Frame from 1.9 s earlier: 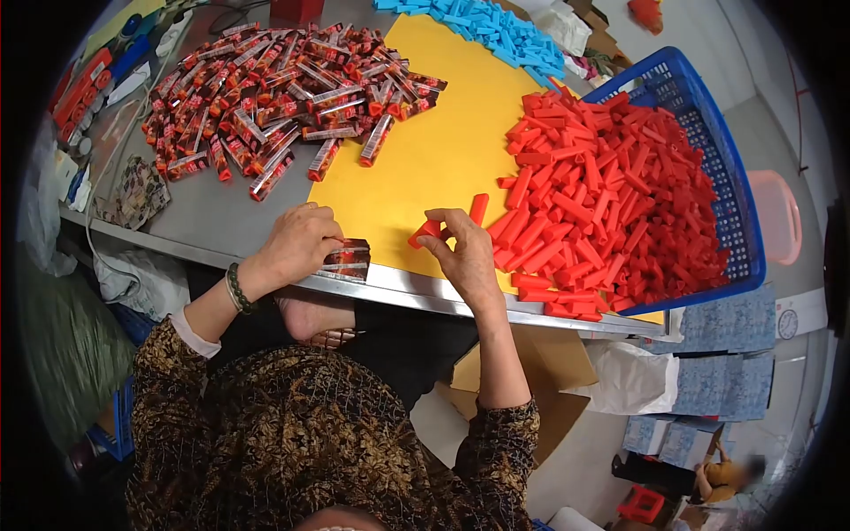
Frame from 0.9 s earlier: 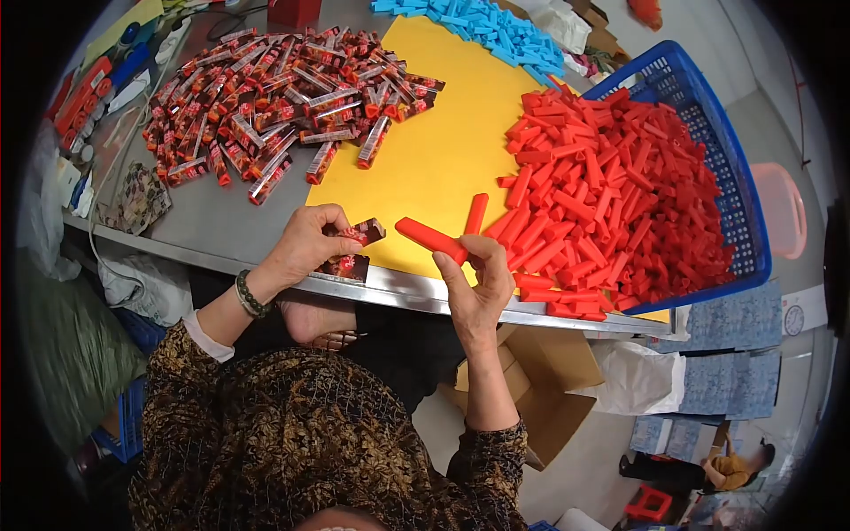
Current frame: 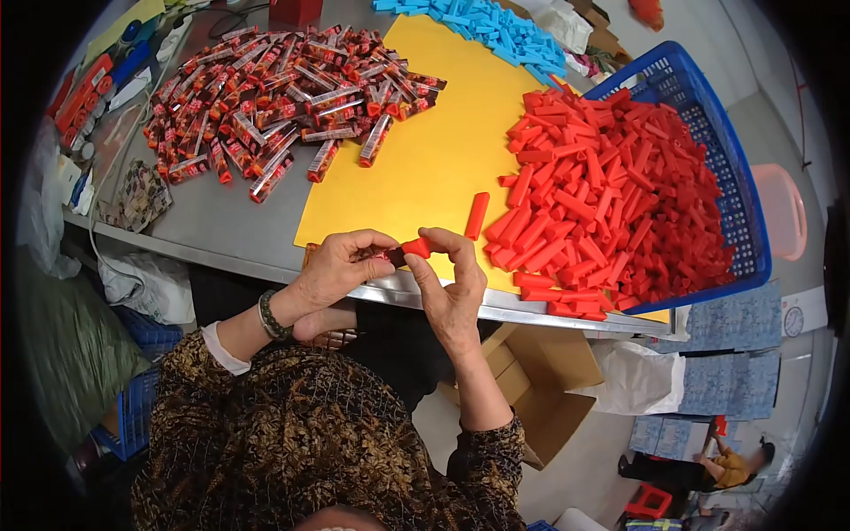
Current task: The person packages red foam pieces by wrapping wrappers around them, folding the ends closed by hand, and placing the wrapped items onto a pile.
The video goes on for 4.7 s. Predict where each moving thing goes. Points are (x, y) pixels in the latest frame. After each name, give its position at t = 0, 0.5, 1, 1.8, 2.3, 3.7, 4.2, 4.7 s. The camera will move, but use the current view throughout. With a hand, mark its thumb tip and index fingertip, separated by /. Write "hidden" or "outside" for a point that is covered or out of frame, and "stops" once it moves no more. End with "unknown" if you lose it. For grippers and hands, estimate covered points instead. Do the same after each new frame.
red foam piece: (409, 251) (388, 256) (385, 255) hidden hidden hidden hidden hidden
red foam piece: (477, 216) (477, 216) (477, 216) (477, 216) (467, 203) (435, 254) (434, 262) (424, 274)
printed wrapper sleeve: hidden hidden hidden (341, 263) (347, 262) (373, 238) (374, 255) (388, 274)
left hand: (391, 267)/(399, 248) (396, 262)/(406, 252) (391, 262)/(401, 251) (337, 242)/(337, 217) (345, 255)/(340, 249) (374, 253)/(364, 243) (392, 274)/(390, 257) (405, 294)/(415, 268)
right hand: (407, 259)/(428, 237) (403, 266)/(413, 252) (402, 261)/(406, 248) (455, 231)/(467, 217) (469, 212)/(483, 190) (441, 274)/(464, 260) (445, 274)/(461, 254) (418, 283)/(431, 263)

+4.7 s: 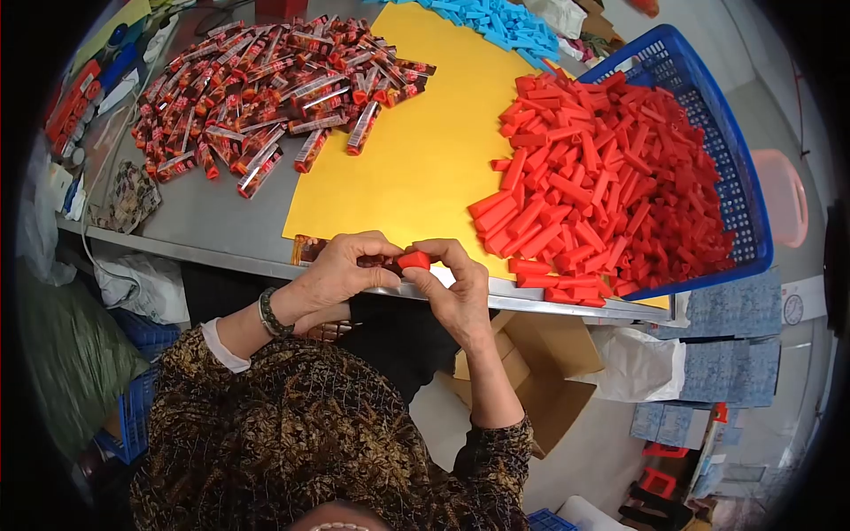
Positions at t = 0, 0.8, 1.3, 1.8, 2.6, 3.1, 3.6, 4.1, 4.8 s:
red foam piece: (409, 262) (399, 256) (391, 246) (278, 71) hidden hidden hidden hidden hidden
printed wrapper sleeve: (377, 263) (394, 257) (387, 247) (278, 71) hidden hidden hidden hidden hidden
red foam piece: (490, 203) (490, 203) (490, 203) (490, 203) (482, 210) (471, 207) (475, 216) (477, 221) (462, 207)
printed wrapper sleeve: hidden hidden hidden (322, 253) (335, 254) (335, 251) (336, 252) (336, 250) (368, 234)
left hand: (395, 284)/(405, 257) (384, 265)/(396, 254) (374, 254)/(387, 243) (279, 82)/(279, 62) (325, 256)/(321, 240) (328, 240)/(325, 239) (325, 239)/(327, 238) (331, 229)/(331, 230) (361, 243)/(356, 246)
right hand: (408, 272)/(421, 251) (400, 268)/(421, 250) (409, 265)/(435, 234) (405, 270)/(409, 258) (484, 226)/(495, 192) (467, 218)/(470, 203) (485, 220)/(477, 212) (485, 225)/(482, 219) (459, 215)/(461, 205)

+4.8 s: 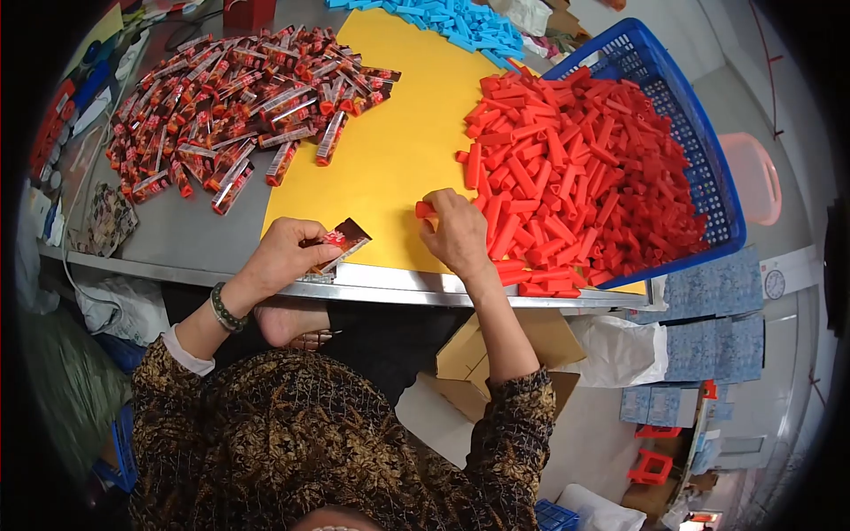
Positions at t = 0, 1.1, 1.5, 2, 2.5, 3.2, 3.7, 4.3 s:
red foam piece: (430, 210) (400, 238) (397, 247) (368, 252) (380, 259) (357, 266) (353, 266) (342, 242)
printed wrapper sleeve: (340, 243) (332, 241) (338, 250) (339, 259) (349, 264) (353, 266) (352, 266) (342, 243)
left hand: (335, 252)/(330, 255) (333, 250)/(322, 248) (340, 263)/(338, 251) (345, 274)/(354, 250) (350, 278)/(359, 252) (355, 277)/(367, 264) (356, 273)/(368, 264) (340, 248)/(348, 234)
right hand: (428, 218)/(430, 208) (411, 252)/(431, 230) (410, 259)/(429, 236) (374, 271)/(401, 232) (379, 268)/(397, 241) (365, 279)/(378, 260) (365, 275)/(376, 259) (361, 257)/(370, 237)

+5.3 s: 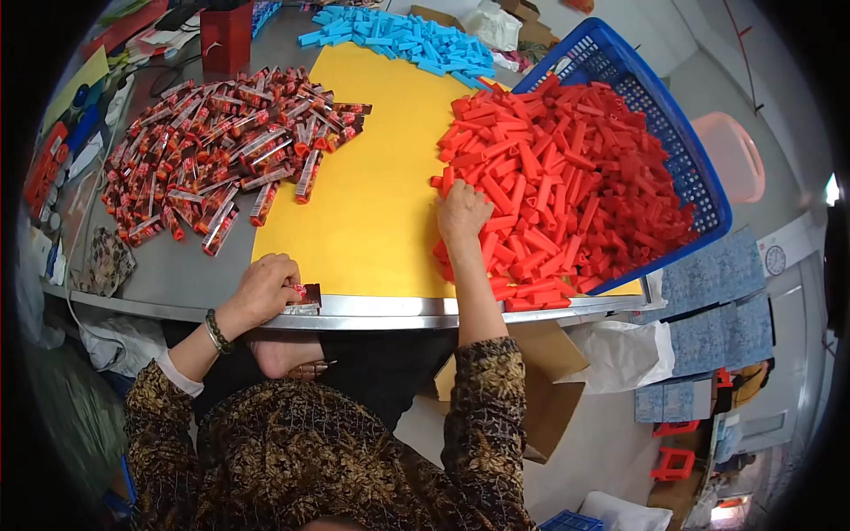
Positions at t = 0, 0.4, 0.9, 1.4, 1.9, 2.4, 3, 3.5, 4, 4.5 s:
red foam piece: (448, 183) (425, 204) (368, 258) (362, 262) (348, 284) (346, 282) (330, 290) (329, 291) (323, 286) (326, 236)
printed wrapper sleeve: (301, 295) (302, 296) (313, 289) (304, 276) (307, 277) (320, 290) (329, 291) (331, 291) (324, 286) (327, 237)
left hand: (298, 299)/(290, 287) (297, 289)/(294, 289) (317, 292)/(308, 293) (312, 286)/(303, 283) (315, 285)/(306, 279) (332, 298)/(338, 279) (335, 295)/(344, 287) (335, 294)/(345, 287) (331, 289)/(338, 279) (296, 117)/(296, 81)
right hand: (451, 198)/(458, 194) (436, 220)/(443, 207) (367, 266)/(375, 243) (362, 267)/(371, 246) (360, 301)/(371, 276) (352, 293)/(366, 267) (344, 299)/(350, 283) (343, 298)/(348, 285) (339, 288)/(343, 281) (344, 293)/(347, 274)

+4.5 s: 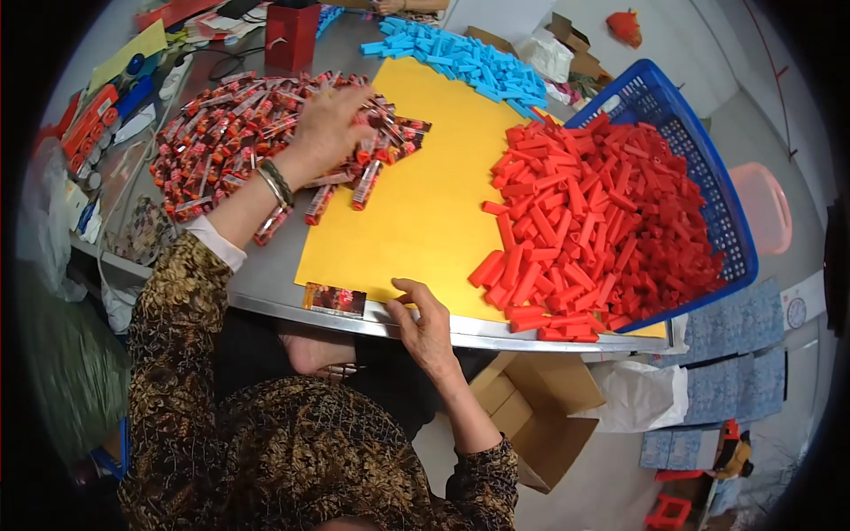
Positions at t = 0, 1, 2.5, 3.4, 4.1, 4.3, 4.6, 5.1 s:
red foam piece: (386, 246) (405, 157) stops
printed wrapper sleeve: (386, 246) (405, 157) stops
red foam piece: (486, 267) (448, 267) (426, 279) (417, 294) (393, 293) (387, 291) (381, 284) hidden
printed wrapper sleeve: (335, 299) (344, 293) (364, 279) (377, 294) (391, 293) (386, 291) (380, 284) hidden
left hand: (368, 127)/(372, 91) (339, 287)/(336, 280) (363, 288)/(353, 287) (384, 307)/(390, 288) (388, 298)/(398, 290) (390, 295)/(397, 287) (381, 289)/(389, 279) (334, 230)/(336, 203)
right hand: (393, 302)/(399, 285) (444, 273)/(449, 256) (428, 279)/(440, 267) (424, 291)/(439, 288) (401, 303)/(412, 289) (404, 297)/(410, 286) (399, 288)/(404, 277) (448, 285)/(451, 273)

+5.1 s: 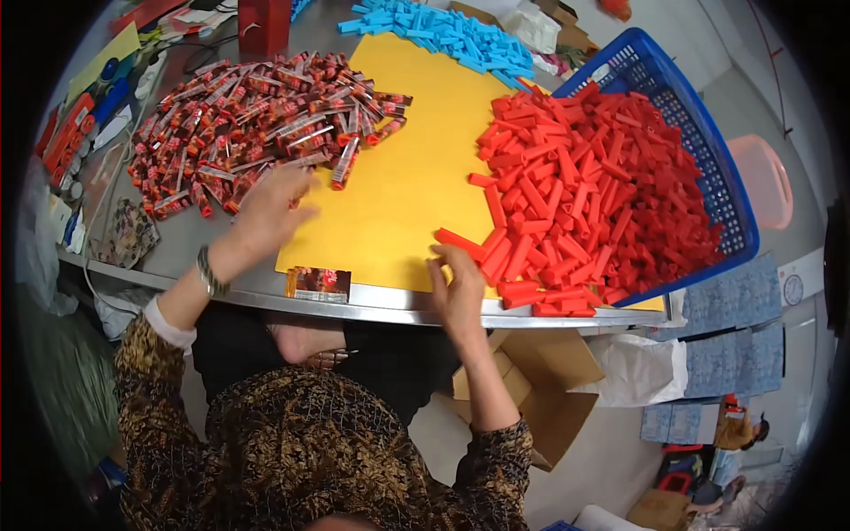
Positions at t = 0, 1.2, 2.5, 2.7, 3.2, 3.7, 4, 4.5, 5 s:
red foam piece: (460, 243) (395, 253) (391, 255) (381, 265) (384, 272) (382, 270) (365, 273) (359, 272) (245, 101)
printed wrapper sleeve: (319, 283) (331, 280) (336, 259) (338, 260) (338, 275) (356, 279) (363, 274) (360, 272) (246, 101)
left hand: (311, 213)/(311, 185) (325, 276)/(320, 270) (337, 266)/(327, 259) (337, 268)/(328, 259) (356, 285)/(358, 270) (359, 284)/(365, 270) (361, 280)/(370, 270) (357, 277)/(367, 267) (255, 112)/(249, 86)
right hand: (434, 263)/(437, 250) (393, 261)/(405, 239) (402, 271)/(424, 260) (392, 281)/(410, 268) (392, 277)/(406, 260) (384, 276)/(403, 259) (372, 282)/(388, 265) (371, 275)/(381, 261) (378, 284)/(380, 271)

